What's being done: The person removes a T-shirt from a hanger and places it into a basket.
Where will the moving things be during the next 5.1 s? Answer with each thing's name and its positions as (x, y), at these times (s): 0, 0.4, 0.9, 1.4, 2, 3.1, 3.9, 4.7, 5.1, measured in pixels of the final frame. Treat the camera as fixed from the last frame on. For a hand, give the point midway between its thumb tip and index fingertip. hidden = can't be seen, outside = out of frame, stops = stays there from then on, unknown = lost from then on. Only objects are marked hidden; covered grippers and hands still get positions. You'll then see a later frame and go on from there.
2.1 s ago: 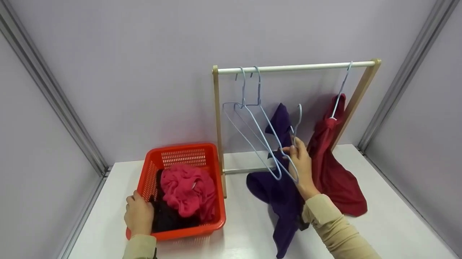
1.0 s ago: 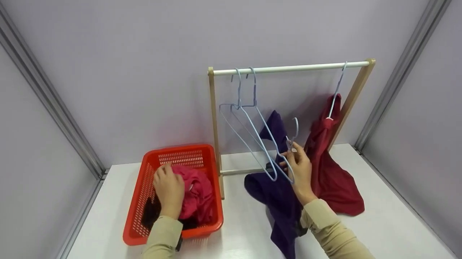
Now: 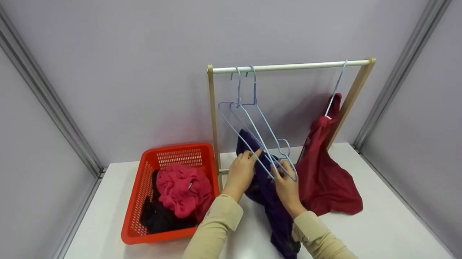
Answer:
purple T-shirt: (269, 194) (266, 197) (265, 198) (272, 199) (273, 195) (268, 194) (269, 203) (270, 212) (271, 214)
light blue wire hanger: (278, 161) (274, 166) (275, 168) (287, 168) (291, 168) (287, 162) (283, 162) (279, 162) (277, 160)
left hand: (258, 154) (254, 158) (246, 157) (232, 154) (222, 155) (229, 166) (259, 177) (275, 196) (273, 193)
right hand: (272, 165) (265, 169) (269, 173) (287, 169) (297, 168) (292, 163) unknown

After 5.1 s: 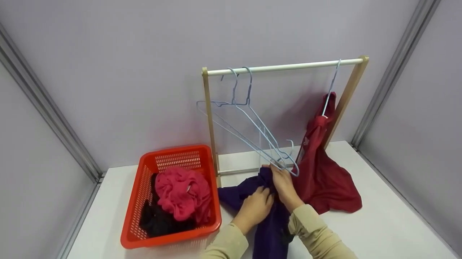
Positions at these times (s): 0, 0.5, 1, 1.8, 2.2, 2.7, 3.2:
light blue wire hanger: (274, 160) (274, 156) (278, 147) (286, 137) (287, 128) (288, 122) (283, 116)
left hand: (271, 193) (268, 192) (265, 193) (252, 198) (244, 197) (256, 198) (256, 205)
right hand: (268, 162) (269, 158) (272, 153) (279, 141) (284, 131) (289, 120) (284, 115)

